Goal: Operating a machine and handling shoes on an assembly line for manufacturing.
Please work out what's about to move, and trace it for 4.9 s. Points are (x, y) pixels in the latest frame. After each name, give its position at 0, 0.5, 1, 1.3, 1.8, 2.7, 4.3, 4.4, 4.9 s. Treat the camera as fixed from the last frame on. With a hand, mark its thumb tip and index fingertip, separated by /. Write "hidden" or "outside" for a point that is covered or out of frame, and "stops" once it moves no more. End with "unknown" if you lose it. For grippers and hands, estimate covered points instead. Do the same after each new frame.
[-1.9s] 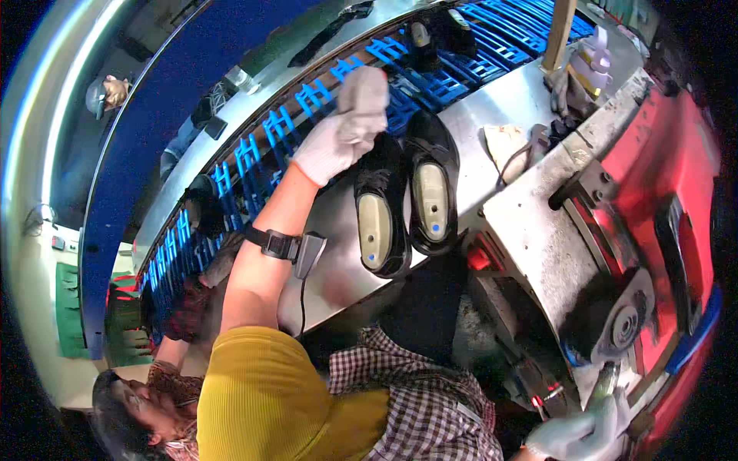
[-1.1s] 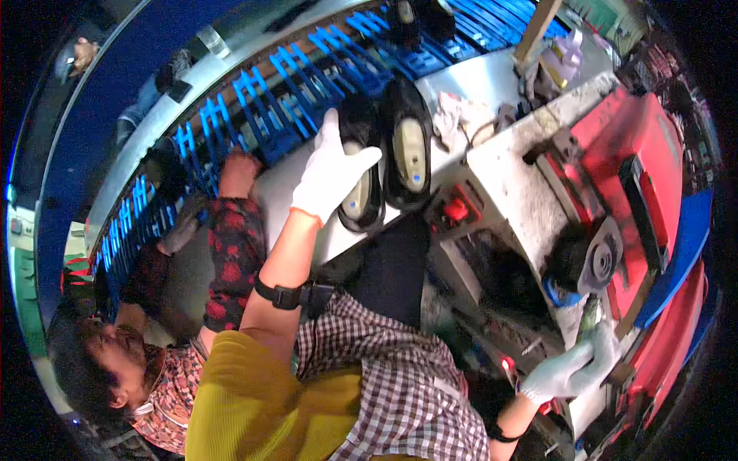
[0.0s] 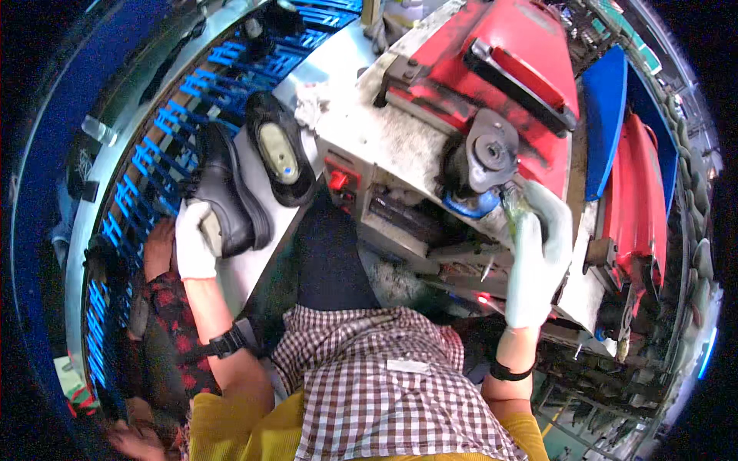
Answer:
black shoe on a last: (228, 194) (218, 162) (218, 162) (218, 162) (218, 162) (218, 162) (504, 86) (500, 72) (514, 61)
black shoe on a last: hidden hidden hidden (511, 70) (465, 45) (233, 61) hidden hidden hidden
red press lid with black handle: (502, 75) (502, 75) (542, 55) (593, 19) (571, 4) (571, 4) (571, 4) (571, 4) (584, 24)
locking lever with taped handle: (518, 213) (438, 217) (423, 188) stops
left hand: (202, 207)/(202, 193) (436, 100)/(470, 41) outside unknown
right hand: (527, 219)/(532, 189) (426, 223)/(433, 179) (497, 180)/(490, 164) (482, 85)/(502, 51) (536, 49)/(504, 15) (611, 125)/(583, 93) (541, 59)/(508, 43) (519, 47)/(529, 45) (517, 84)/(523, 77)

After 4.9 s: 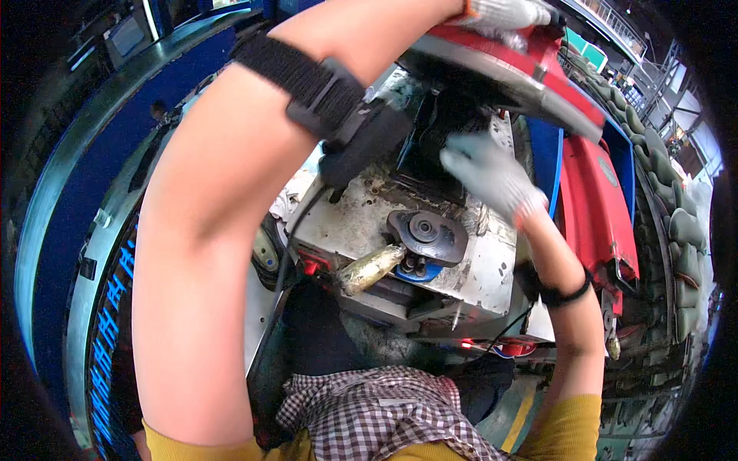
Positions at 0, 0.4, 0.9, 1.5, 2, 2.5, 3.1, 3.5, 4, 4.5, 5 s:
black shoe on a last: hidden hidden (149, 263) (168, 255) (198, 251) hidden hidden hidden hidden (225, 261) (225, 261)
black shoe on a last: hidden hidden hidden hidden hidden hidden hidden hidden (607, 234) (543, 246) (226, 145)
red press lid with black handle: (513, 63) (450, 131) (451, 128) (440, 145) stops
red press lid with black handle: (600, 213) (600, 213) (600, 213) (600, 213) (600, 213) (600, 213) (594, 223) (620, 256) (661, 183) (624, 154) (624, 154)
locking lever with taped handle: (370, 269) (370, 269) (469, 274) (459, 279) stops
locking lever with taped handle: (612, 342) (612, 342) (612, 342) (612, 342) (612, 342) (612, 342) (596, 349) (588, 354) stops
left hand: (551, 19)/(525, 7) (484, 174)/(465, 161) (474, 196)/(464, 178) (166, 235)/(160, 239) (194, 248)/(191, 252) (287, 215)/(256, 180) (621, 291)/(632, 274) (652, 253)/(669, 236) (670, 196)/(662, 154) (564, 321)/(560, 322) (228, 126)/(236, 128)
right hand: (447, 155)/(456, 143) (375, 300)/(343, 285) (508, 268)/(476, 278) (528, 268)/(532, 256) (522, 268)/(525, 255) (490, 291)/(499, 273) (586, 347)/(607, 331) (604, 315)/(612, 297) (628, 230)/(615, 235) (617, 328)/(589, 284) (458, 294)/(467, 256)

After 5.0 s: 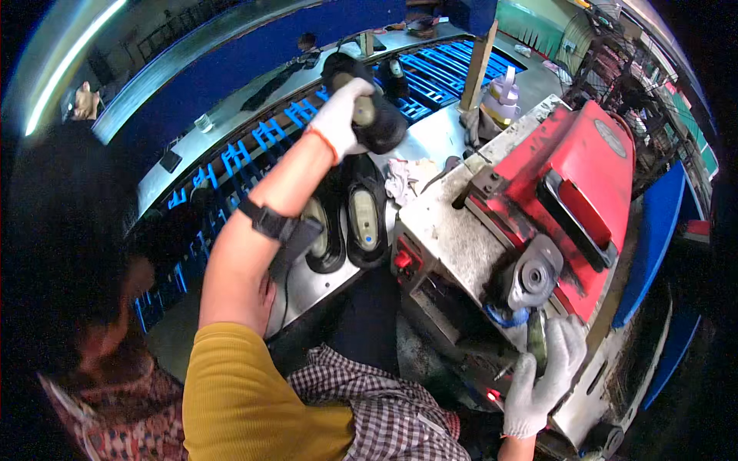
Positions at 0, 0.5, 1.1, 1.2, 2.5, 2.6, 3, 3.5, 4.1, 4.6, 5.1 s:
black shoe on a last: (364, 213) (364, 213) (363, 209) (363, 208) (644, 392) (651, 372) (652, 339) (665, 350) hidden hidden hidden
black shoe on a last: (363, 104) (339, 104) (371, 123) stops
red press lid with black handle: (708, 284) (708, 284) (708, 284) (708, 284) (708, 284) (708, 284) hidden hidden (664, 335) (655, 335) (658, 333)
left hand: (372, 87)/(378, 92) (344, 108)/(326, 110) (381, 210)/(329, 179) (374, 209)/(328, 178) (686, 355)/(700, 275) unknown
right hand: (528, 355)/(554, 322) (544, 348)/(548, 330) (533, 341)/(544, 320) (534, 338)/(545, 318) unknown

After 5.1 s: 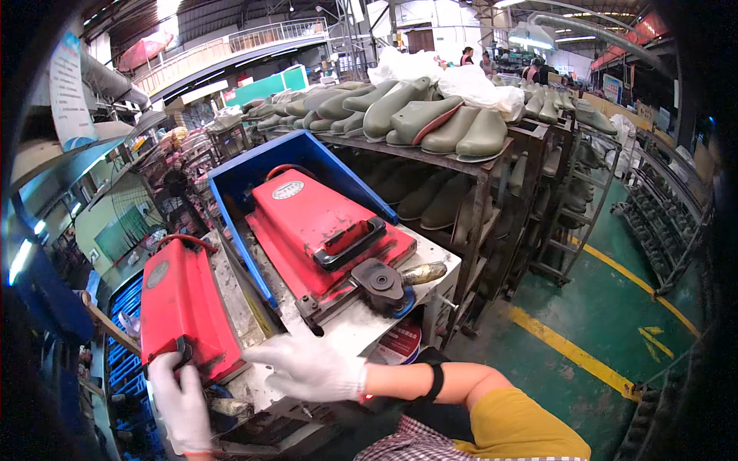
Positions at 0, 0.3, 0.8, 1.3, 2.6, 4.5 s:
locking lever with taped handle: (231, 407) (236, 410) (246, 415) (244, 412) (240, 418) (196, 445)
left hand: (186, 375)/(177, 363) (184, 369)/(173, 362) (201, 363)/(191, 359) (205, 362)/(198, 367) (198, 367)/(194, 366) (161, 339)/(152, 331)
right hand: (276, 379)/(253, 354) (228, 421)/(198, 395) (227, 410)/(220, 407) (227, 404)/(220, 404) (223, 412)/(213, 411) (212, 451)/(191, 434)

